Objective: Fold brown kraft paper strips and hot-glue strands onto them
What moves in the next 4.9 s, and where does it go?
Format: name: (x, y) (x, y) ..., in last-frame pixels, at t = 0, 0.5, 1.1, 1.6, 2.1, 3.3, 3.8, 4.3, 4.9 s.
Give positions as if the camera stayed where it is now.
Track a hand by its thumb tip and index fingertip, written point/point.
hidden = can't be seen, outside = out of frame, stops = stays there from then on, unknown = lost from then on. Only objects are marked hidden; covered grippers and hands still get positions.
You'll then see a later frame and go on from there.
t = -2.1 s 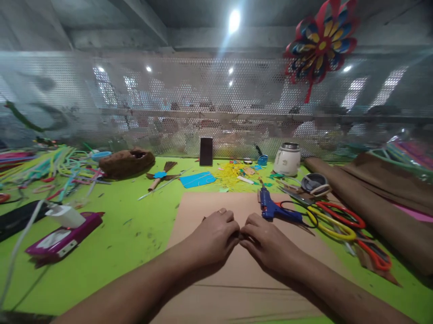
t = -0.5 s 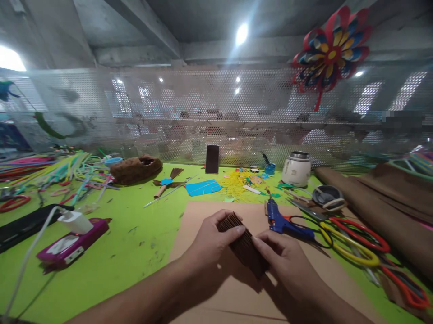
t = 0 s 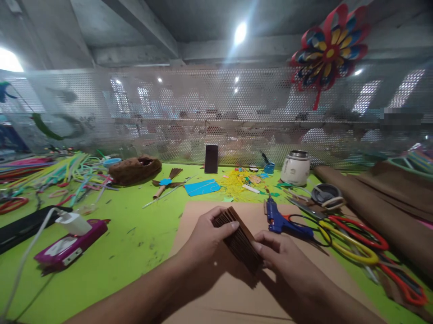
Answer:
pleated brown kraft paper: (239, 241) (237, 237) (239, 251) (239, 236) (247, 226) (242, 248) stops
left hand: (240, 226)/(234, 219) (237, 222)/(236, 220) (241, 234)/(238, 235) (235, 217)/(236, 206) (236, 235)/(240, 208) (244, 236)/(244, 208) (242, 249)/(244, 207) (242, 252)/(242, 205) (242, 246)/(242, 205)
right hand: (250, 247)/(250, 254) (253, 246)/(254, 252) (250, 256)/(243, 270) (252, 245)/(250, 255) (258, 234)/(253, 241) (246, 256)/(240, 270) (247, 256)/(244, 270) (246, 254)/(239, 266) (246, 253)/(240, 269)

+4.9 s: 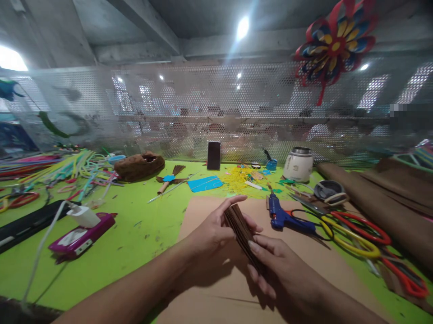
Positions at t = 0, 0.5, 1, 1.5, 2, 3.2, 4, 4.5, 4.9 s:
pleated brown kraft paper: (245, 238) (244, 237) (245, 237) (246, 235) (250, 235) (238, 237) (222, 217) (221, 217) (215, 210)
left hand: (245, 237)/(245, 199) (239, 240)/(244, 203) (244, 242)/(246, 205) (246, 245)/(248, 207) (251, 238)/(250, 206) (237, 212)/(237, 217) (228, 205)/(228, 207) (225, 205)/(227, 208) (220, 202)/(223, 203)
right hand: (248, 244)/(243, 259) (245, 246)/(241, 260) (245, 247)/(246, 264) (246, 244)/(244, 261) (250, 247)/(242, 234) (243, 251)/(236, 254) (253, 198)/(258, 209) (236, 166)/(237, 165) (242, 137)/(247, 140)

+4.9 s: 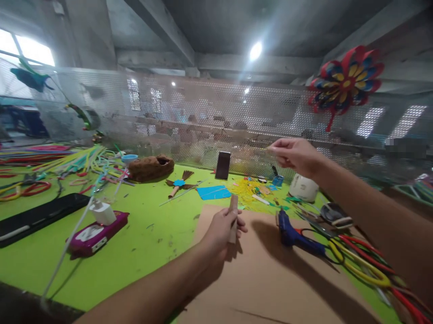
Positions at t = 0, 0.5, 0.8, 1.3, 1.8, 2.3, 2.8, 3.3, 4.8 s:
pleated brown kraft paper: (233, 219) (248, 227) (259, 222) (264, 239) (271, 246) (266, 240) (263, 236) (259, 231) (248, 219)
thin yellow strand: (257, 151) (234, 214) (194, 323) (272, 225) (276, 237) (274, 227) (263, 218) (264, 219) (251, 211)
left hand: (238, 211)/(240, 213) (257, 218)/(258, 221) (267, 227)/(268, 228) (273, 238)/(274, 241) (274, 235)/(280, 259) (273, 232)/(276, 248) (271, 227)/(274, 240) (267, 223)/(270, 236) (255, 213)/(257, 219)
right hand: (266, 153)/(270, 156) outside (211, 318)/(210, 323) (274, 190)/(276, 193) (281, 186)/(283, 190) (296, 180)/(303, 185) (267, 202)/(266, 201) (274, 218)/(262, 213) unknown

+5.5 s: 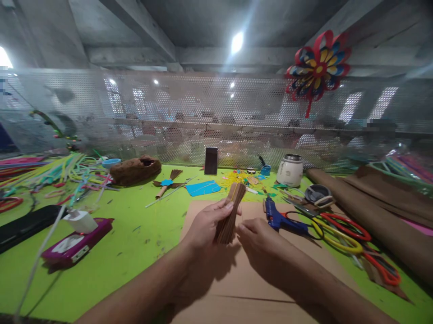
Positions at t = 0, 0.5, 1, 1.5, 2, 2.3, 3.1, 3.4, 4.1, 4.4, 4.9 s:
pleated brown kraft paper: (230, 213) (223, 206) (222, 204) (226, 206) (228, 209) (230, 212) (234, 215) (234, 215) (237, 217) stops
thin yellow strand: (234, 202) (223, 225) (216, 242) (227, 239) (229, 244) (230, 245) (232, 237) stops
blue hot glue gun: (278, 218) (278, 218) (278, 218) (274, 216) (281, 213) (291, 207) (279, 221) (278, 220) (285, 212) (286, 210) (288, 208)
left hand: (233, 205)/(240, 208) (227, 198)/(232, 205) (226, 202)/(230, 207) (236, 209)/(234, 211) (236, 212)/(237, 214) (237, 215)/(237, 216) (243, 221)/(243, 221) (243, 221)/(242, 222) (247, 223)/(245, 225) (248, 223)/(247, 226) (248, 224)/(247, 228)
right hand: (242, 235)/(245, 246) (226, 265)/(224, 269) unknown

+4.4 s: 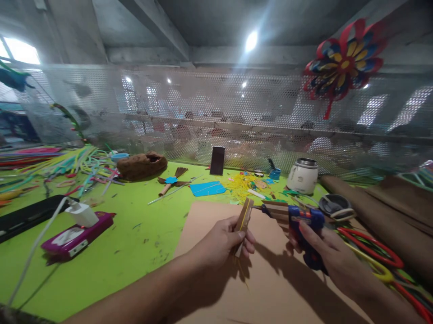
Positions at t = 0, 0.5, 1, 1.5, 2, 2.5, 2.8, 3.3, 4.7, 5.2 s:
blue hot glue gun: (300, 223) (303, 221) (303, 221) (299, 227) (292, 233) (294, 229) (295, 228) (299, 224) (308, 218) (306, 218)
left hand: (254, 234)/(253, 237) (254, 235)/(253, 239) (256, 235)/(254, 242) (251, 233)/(249, 236) (250, 235)/(249, 230) (251, 233)/(252, 229) (252, 234)/(254, 226) (253, 235)/(255, 228) (253, 235)/(257, 229) (254, 238)/(259, 236)
right hand: (297, 223)/(296, 245) (300, 221)/(296, 241) (299, 221)/(298, 242) (297, 228)/(296, 254) (292, 236)/(291, 261) (292, 229)/(289, 253) (294, 228)/(289, 250) (298, 223)/(291, 241) (308, 217)/(298, 231) (305, 217)/(296, 230)

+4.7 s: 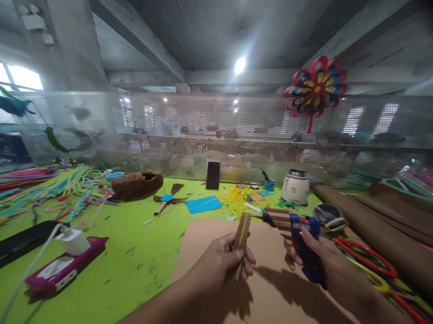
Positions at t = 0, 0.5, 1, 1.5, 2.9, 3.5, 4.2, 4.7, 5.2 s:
pleated brown kraft paper: (241, 244) (242, 246) (241, 243) (239, 241) (233, 242) (251, 243) (248, 249) (244, 261) (245, 258)
thin yellow strand: (238, 265) (239, 267) (238, 266) (235, 265) (232, 282) (245, 274) (240, 314) (235, 315) (241, 241)
blue hot glue gun: (300, 231) (298, 231) (295, 236) (289, 243) (273, 231) (288, 241) stops
left hand: (249, 252)/(253, 246) (251, 255)/(256, 253) (250, 254)/(252, 249) (248, 253)/(251, 244) (243, 253)/(244, 250) unknown
right hand: (300, 230)/(293, 246) (298, 230)/(291, 244) (295, 235)/(289, 253) (291, 243)/(291, 268) (281, 243)/(274, 231) (243, 234)/(250, 215) (249, 239)/(252, 220) (250, 234)/(250, 225) (252, 235)/(252, 241)

